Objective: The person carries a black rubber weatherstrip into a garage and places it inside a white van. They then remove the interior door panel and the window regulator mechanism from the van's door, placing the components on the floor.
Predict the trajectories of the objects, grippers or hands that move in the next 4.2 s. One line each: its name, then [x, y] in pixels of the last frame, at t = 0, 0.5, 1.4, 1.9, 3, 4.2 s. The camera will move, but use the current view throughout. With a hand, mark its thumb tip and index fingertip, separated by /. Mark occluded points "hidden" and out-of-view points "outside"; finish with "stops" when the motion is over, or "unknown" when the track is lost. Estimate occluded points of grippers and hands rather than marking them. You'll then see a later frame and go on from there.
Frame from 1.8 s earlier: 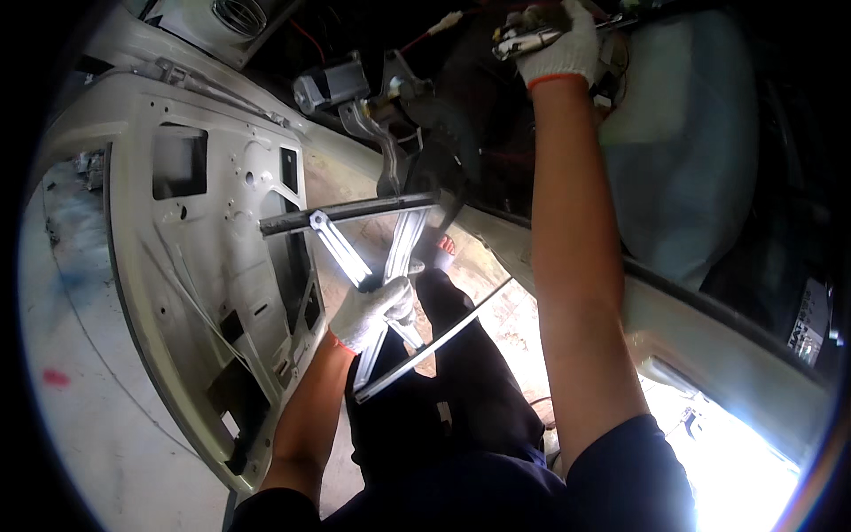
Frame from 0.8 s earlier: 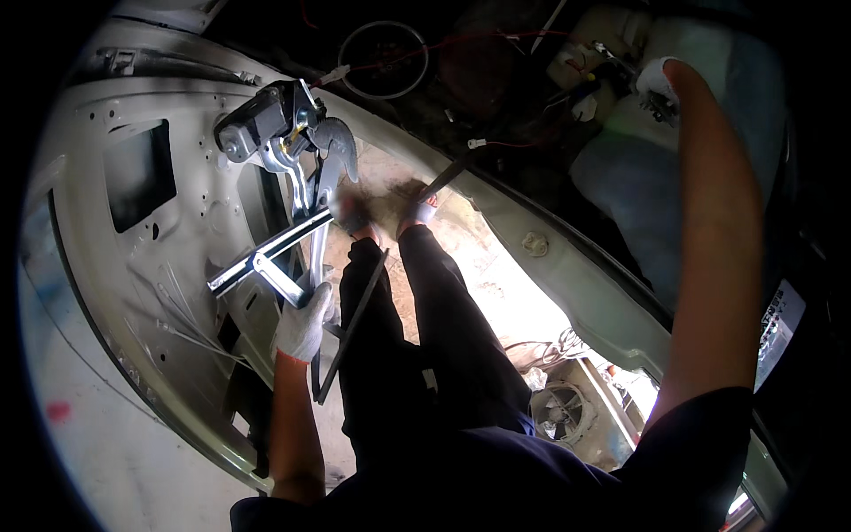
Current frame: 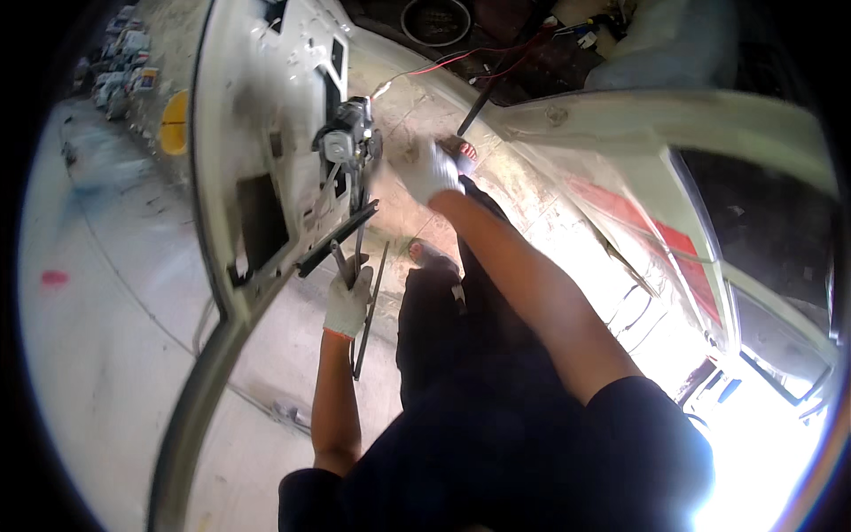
metal scissor window regulator with motor: [356, 213] [367, 300] [393, 387] [401, 441] [348, 439] [323, 384]
left hand: [365, 270]/[367, 262] [366, 376]/[360, 358] [390, 453]/[390, 438] outside outside/[353, 500] [371, 491]/[360, 476]
right hand: [395, 158]/[418, 143] [418, 197]/[378, 227] [419, 312]/[412, 306] [429, 318]/[412, 304] [430, 292]/[395, 269] [453, 271]/[434, 251]

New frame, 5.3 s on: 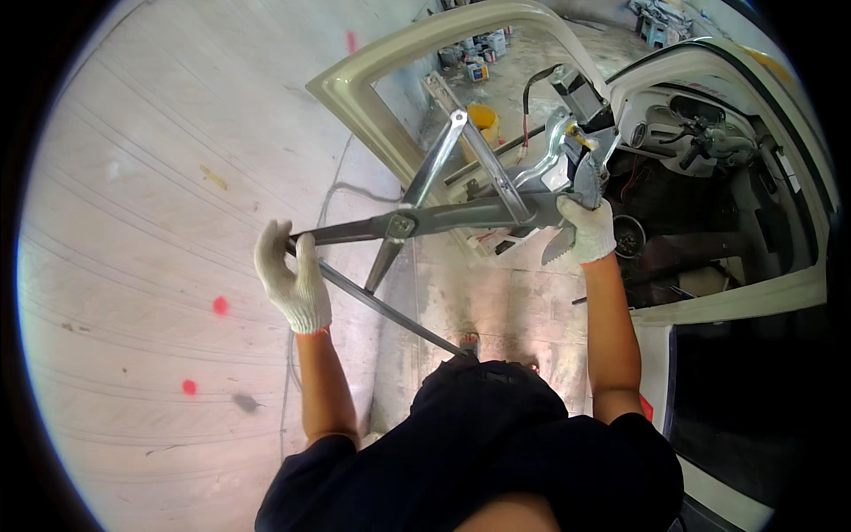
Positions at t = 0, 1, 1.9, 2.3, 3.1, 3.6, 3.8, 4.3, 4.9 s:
metal scissor window regulator with motor: [459, 215] [468, 228] [468, 196] [472, 200] [480, 191] [494, 216] [489, 218] [482, 204] [421, 133]
left hand: [308, 238]/[272, 223] [380, 122]/[401, 115] [358, 184]/[384, 172] [381, 184]/[388, 173] [363, 213]/[394, 187] [315, 233]/[332, 206] [306, 208]/[313, 187] [300, 78]/[324, 59] outside
right hand: [557, 201]/[559, 191] [561, 216]/[564, 213] [581, 217]/[585, 206] [585, 213]/[587, 205] [630, 169]/[636, 154] [650, 183]/[655, 168] [643, 182]/[648, 169] [621, 189]/[624, 175] [584, 173]/[593, 164]

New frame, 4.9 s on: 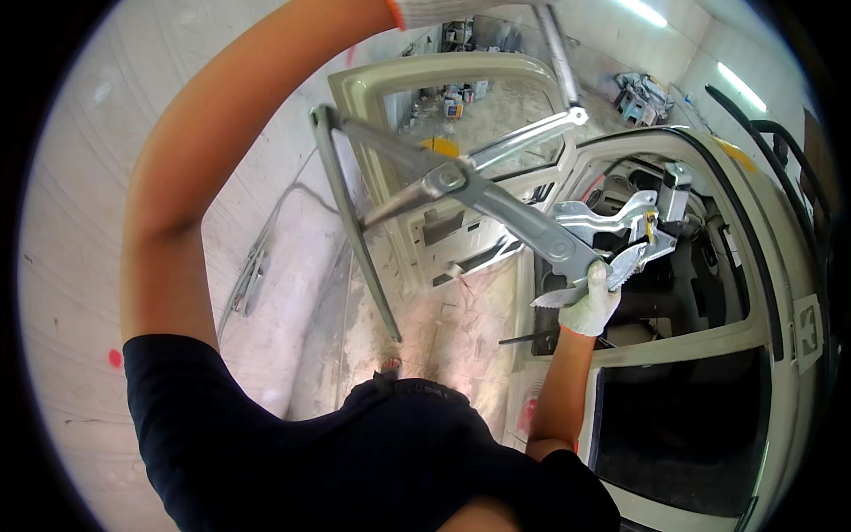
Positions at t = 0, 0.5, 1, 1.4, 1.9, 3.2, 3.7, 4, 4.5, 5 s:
metal scissor window regulator with motor: [499, 206] [518, 192] [414, 280] [419, 294] [436, 307] [435, 325] [423, 315] [426, 314] [420, 317] [417, 316]
white van door: [479, 193] [479, 193] [479, 193] [479, 193] [483, 185] [452, 256] stops
left hand: outside [479, 41]/[524, 26] [315, 195]/[331, 161] [345, 208]/[333, 176] [382, 162]/[333, 159] [392, 320]/[389, 329] [383, 309]/[381, 315] [383, 305]/[381, 312] [381, 304]/[377, 309] [379, 306]/[375, 305]
right hand: [597, 267]/[600, 258] [586, 262]/[592, 255] [495, 300]/[500, 291] [487, 316]/[492, 311] [489, 327]/[490, 326] [464, 333]/[464, 334] [446, 326]/[445, 328] [444, 327]/[441, 328] [453, 321]/[453, 322] [572, 300]/[574, 311]

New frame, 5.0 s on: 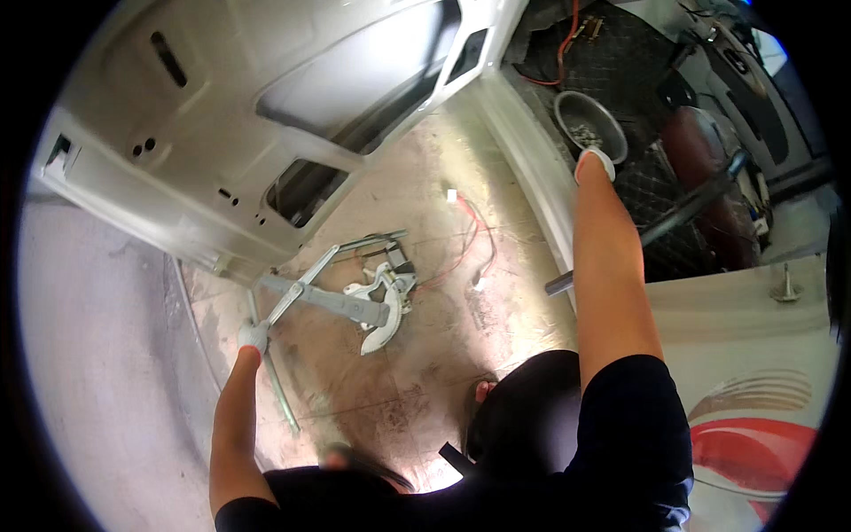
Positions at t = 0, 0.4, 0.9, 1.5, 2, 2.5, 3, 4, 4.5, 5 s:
metal scissor window regulator with motor: [335, 302] [340, 298] [340, 288] [339, 290] [333, 293] [337, 296] [332, 294] [333, 298] [336, 299] [311, 326]
metal bowl of bolts: [590, 128] [579, 113] [474, 199] [387, 391] [403, 386] stops
left hand: [266, 322]/[262, 323] [273, 318]/[266, 322] [279, 312]/[277, 321] [269, 324]/[267, 327] [270, 320]/[261, 322] [264, 309]/[265, 321] [257, 303]/[259, 315] [277, 306]/[259, 310] [337, 288]/[310, 305] [300, 307]/[275, 311]
right hand: [596, 145]/[606, 163] [586, 129]/[586, 135] [514, 216]/[512, 220] [416, 355]/[405, 343] [424, 313]/[432, 298] [426, 283]/[431, 276] [454, 276]/[453, 272] [406, 283]/[418, 270] [429, 283]/[428, 278] [430, 272]/[427, 265]

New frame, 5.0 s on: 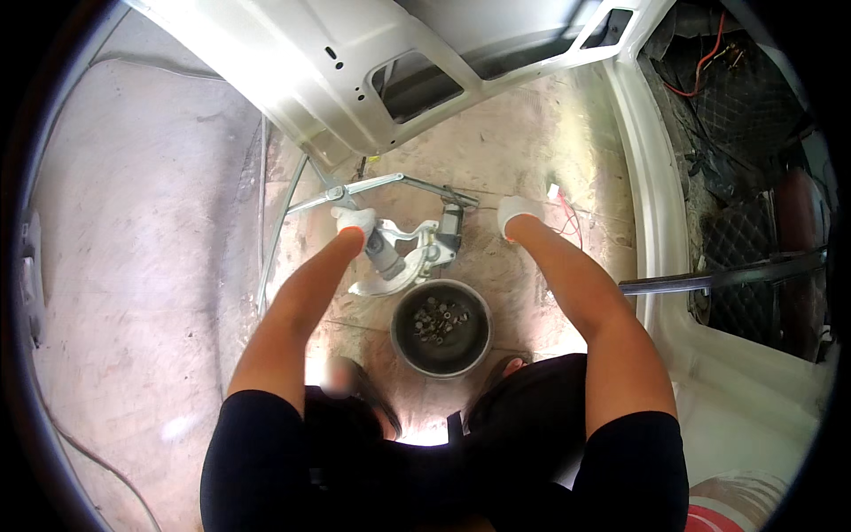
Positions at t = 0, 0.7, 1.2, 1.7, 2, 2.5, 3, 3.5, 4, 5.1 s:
metal scissor window regulator with motor: [370, 237] [270, 250] [241, 264] [193, 247] [173, 206] hidden hidden hidden hidden [43, 197]
white van door: [346, 53] [346, 53] [346, 53] [346, 53] [346, 53] hidden outside stops
left hand: [366, 215]/[340, 211] [259, 231]/[241, 229] [230, 250]/[203, 233] [209, 235]/[165, 200] [194, 187]/[126, 145] unknown
right hand: [509, 226]/[507, 219] [502, 181]/[505, 170] [427, 200]/[435, 193] [378, 162]/[387, 165] outside/[484, 9] unknown

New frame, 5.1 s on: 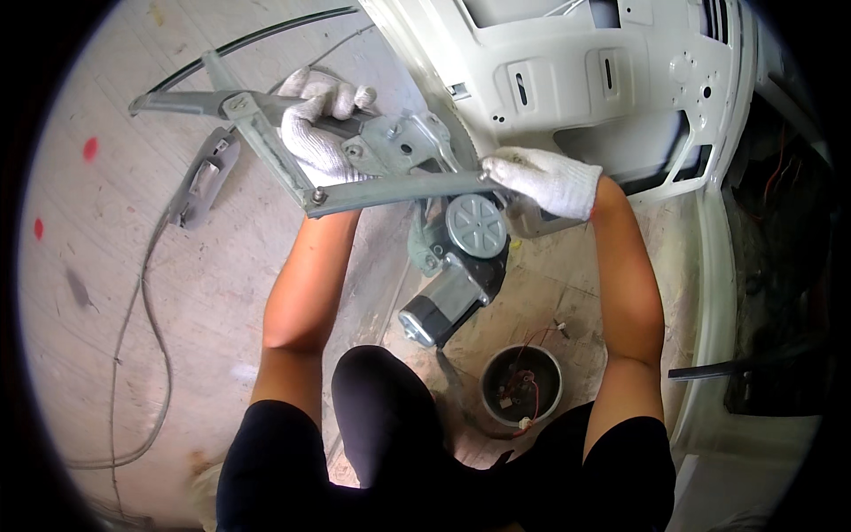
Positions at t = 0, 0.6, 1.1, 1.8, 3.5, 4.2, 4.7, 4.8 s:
metal scissor window regulator with motor: [348, 144] [335, 167] [339, 166] [335, 166] [343, 157] [352, 169] [342, 160] [339, 157]
left hand: [319, 102]/[300, 77] [309, 139]/[260, 132] [326, 148]/[276, 134] [334, 146]/[282, 136] [292, 151]/[264, 142] [293, 165]/[268, 154] [281, 166]/[259, 152] [279, 168]/[258, 155]
right hand: [487, 168]/[481, 176] [597, 170]/[578, 155] [487, 199]/[475, 159] [455, 283]/[478, 268] [475, 141]/[448, 152] [507, 119]/[487, 112] [477, 148]/[459, 168] [476, 153]/[442, 175]

